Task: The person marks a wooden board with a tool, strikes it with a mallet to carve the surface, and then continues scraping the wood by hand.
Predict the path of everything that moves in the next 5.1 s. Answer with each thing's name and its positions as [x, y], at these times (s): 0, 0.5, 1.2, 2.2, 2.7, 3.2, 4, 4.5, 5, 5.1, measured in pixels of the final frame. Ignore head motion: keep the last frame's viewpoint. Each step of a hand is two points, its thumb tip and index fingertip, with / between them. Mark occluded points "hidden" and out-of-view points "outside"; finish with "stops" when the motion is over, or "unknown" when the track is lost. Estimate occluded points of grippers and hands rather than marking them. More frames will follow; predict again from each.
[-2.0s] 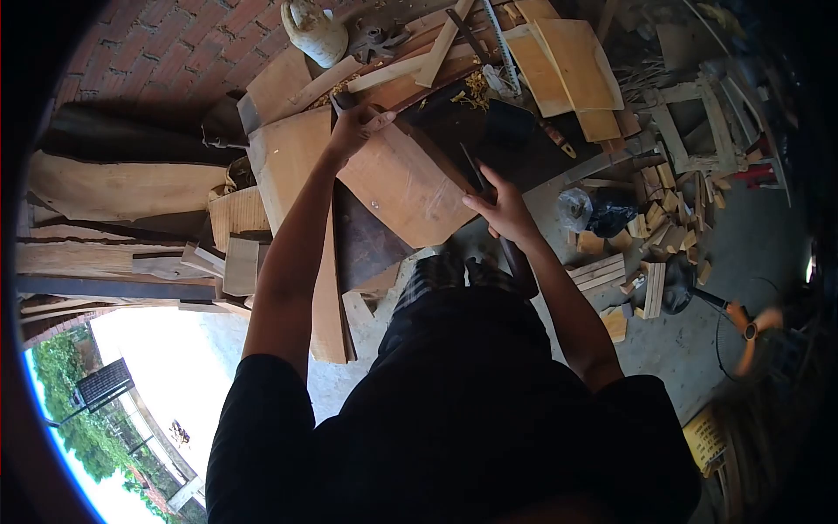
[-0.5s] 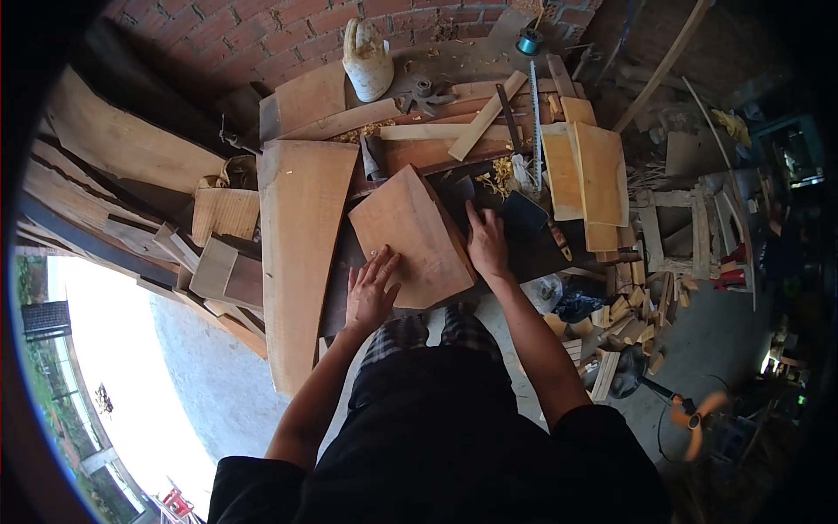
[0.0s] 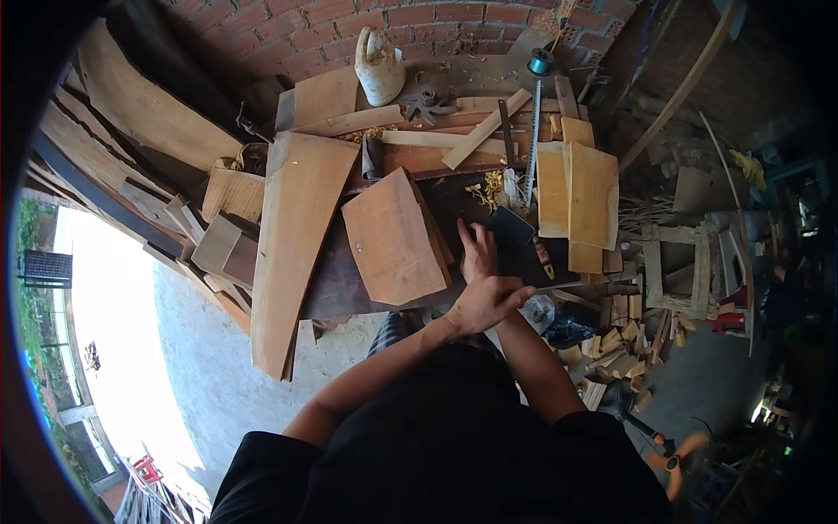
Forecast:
angular reddish wooden board: [395, 238] [395, 238] [395, 238] [394, 238] [367, 240] [363, 246] [368, 248] [373, 241] [378, 232] [378, 230]
wide chisel with wooden handle: hidden hidden hidden [464, 236] [464, 236] [475, 244] [467, 188] [485, 186] [471, 170] [469, 164]
left hand: [520, 288]/[508, 293] [537, 306]/[542, 302] [449, 447]/[533, 431] [358, 239]/[350, 233] [363, 289]/[357, 241] [335, 279]/[355, 242] [356, 275]/[383, 246] [373, 261]/[399, 239] [379, 250]/[404, 229] [379, 245]/[404, 226]
right hand: [467, 251]/[461, 219] [457, 256]/[462, 220] [472, 251]/[459, 220] [438, 234]/[443, 212] [380, 236]/[388, 229] [468, 238]/[469, 227] [449, 199]/[455, 196] [459, 170]/[462, 179] [424, 163]/[433, 172] [430, 158]/[438, 155]

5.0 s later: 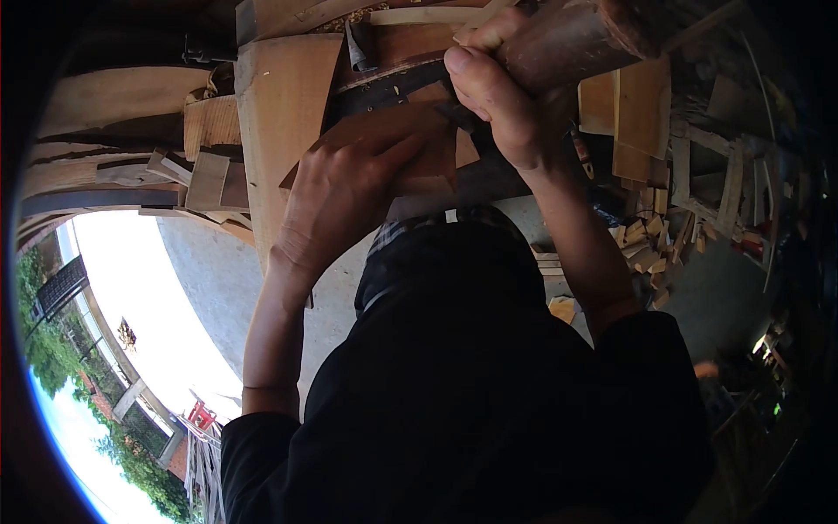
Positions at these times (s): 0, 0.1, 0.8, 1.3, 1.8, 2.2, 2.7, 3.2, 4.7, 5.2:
angular reddish wooden board: [382, 149] [381, 148] [415, 130] [410, 106] [407, 103] [404, 100] [403, 101] [401, 98] [396, 138] [416, 125]
wide chisel with wooden handle: [524, 68] [522, 59] [540, 68] [541, 48] [601, 56] outside [492, 54] outside [561, 74] [551, 88]
left hand: [387, 174]/[418, 142] [385, 168]/[418, 138] [381, 145]/[420, 114] [384, 117]/[392, 82] [381, 120]/[388, 91] [382, 116]/[397, 78] [381, 116]/[398, 79] [382, 106]/[394, 71] [369, 173]/[413, 136] [425, 173]/[441, 130]
right hand: [443, 57]/[460, 69] [455, 49]/[464, 42] [462, 62]/[478, 55] outside/[500, 20] outside outside outside outside outside/[571, 22] [509, 72]/[530, 70]

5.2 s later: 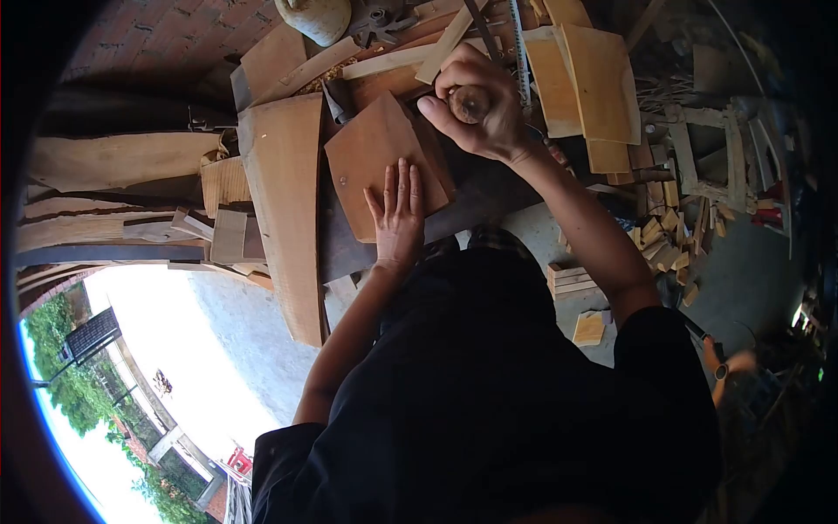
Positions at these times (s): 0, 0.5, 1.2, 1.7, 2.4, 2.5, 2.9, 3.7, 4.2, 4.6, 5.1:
wide chisel with wooden handle: [467, 105] [442, 206] [465, 159] [462, 149] [480, 168] [466, 157] [439, 153] [443, 154] [437, 150] stops
left hand: [407, 207]/[411, 165] [441, 214]/[435, 183] [482, 180]/[473, 157] [467, 193]/[467, 177] [387, 141]/[373, 120] stops
right hand: [425, 102]/[445, 94] [438, 245]/[427, 228] [477, 161]/[467, 145] [456, 154]/[448, 130] [450, 143]/[441, 129] [449, 149]/[440, 124] [434, 157]/[417, 132] [443, 161]/[419, 135] [433, 152]/[412, 128] stops

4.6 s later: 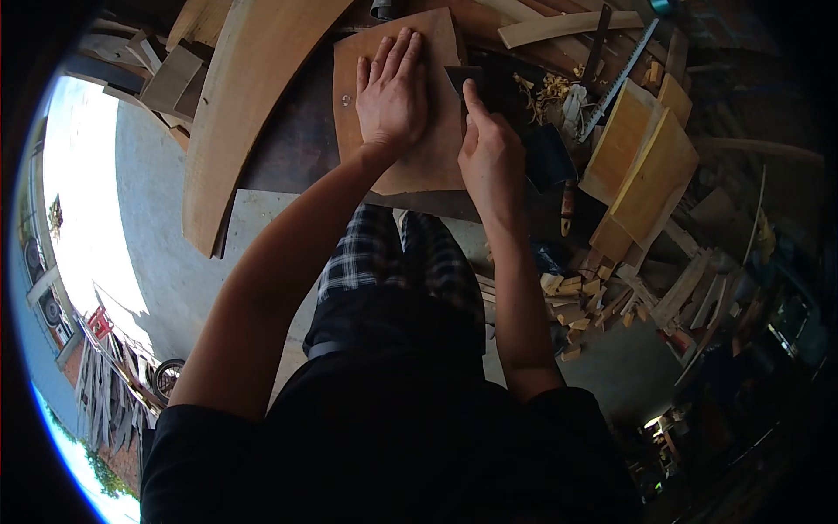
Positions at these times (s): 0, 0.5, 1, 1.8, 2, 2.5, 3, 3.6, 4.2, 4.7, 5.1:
wide chisel with wooden handle: [479, 121] [476, 123] [477, 119] [479, 121] [481, 119] [481, 108] [482, 104] [483, 110] [482, 112] stops
right hand: [470, 126]/[470, 87] [471, 124]/[468, 84] [471, 117]/[466, 76] [472, 120]/[470, 85] [471, 115]/[470, 80] [473, 103]/[471, 69] [475, 102]/[471, 67] [476, 107]/[469, 66] [476, 109]/[466, 73] [476, 105]/[469, 75] [475, 111]/[468, 82]

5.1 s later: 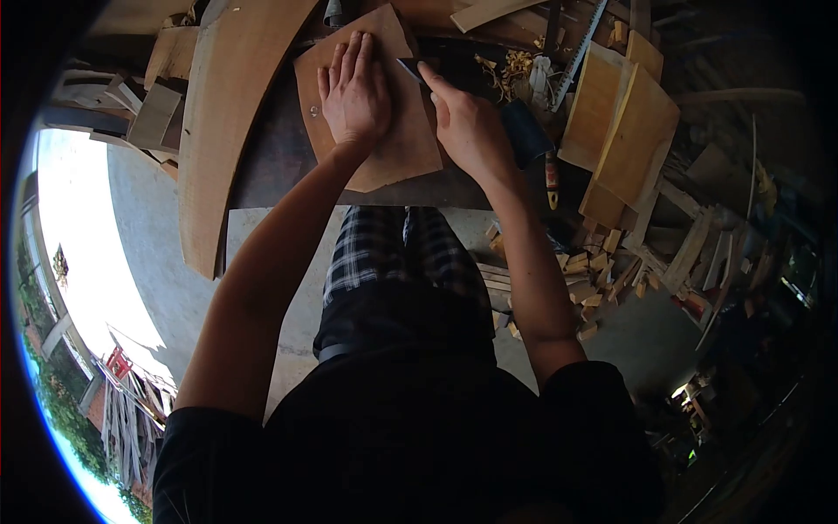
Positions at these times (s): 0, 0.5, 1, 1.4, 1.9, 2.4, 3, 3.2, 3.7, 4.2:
right hand: [435, 98]/[424, 71] [431, 92]/[424, 63] [428, 83]/[419, 54] [429, 83]/[420, 56] [432, 79]/[421, 52] [434, 88]/[421, 57] [435, 110]/[422, 73] [434, 114]/[421, 77] [430, 104]/[418, 74] [431, 97]/[418, 70]

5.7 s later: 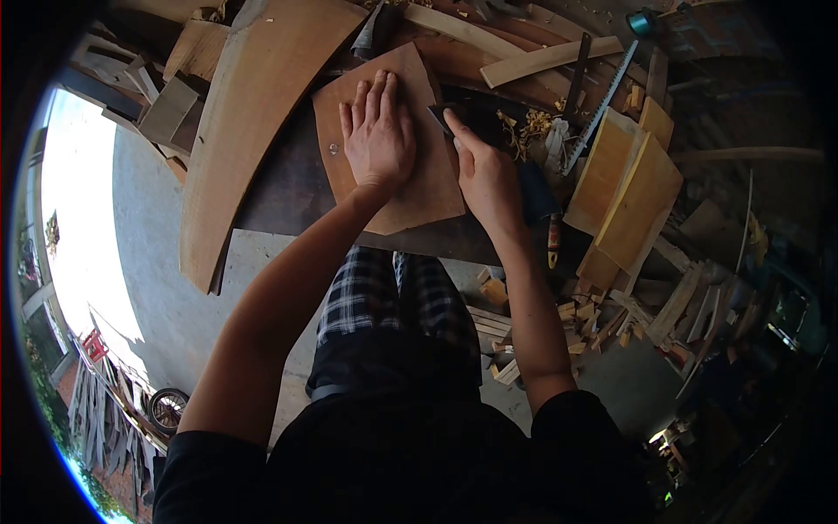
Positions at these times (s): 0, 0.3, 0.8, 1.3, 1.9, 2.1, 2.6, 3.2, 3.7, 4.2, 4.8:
wide chisel with wooden handle: [469, 149] [465, 137] [467, 143] [466, 155] [463, 128] [464, 150] [458, 119] [458, 120] [462, 137] [458, 125] [463, 135]
right hand: [456, 138]/[448, 110] [454, 126]/[447, 99] [457, 142]/[449, 114] [456, 146]/[450, 113] [458, 130]/[446, 96] [462, 136]/[448, 102] [455, 119]/[443, 88] [453, 121]/[439, 87] [455, 131]/[442, 98] [450, 117]/[437, 83] [458, 126]/[447, 90]

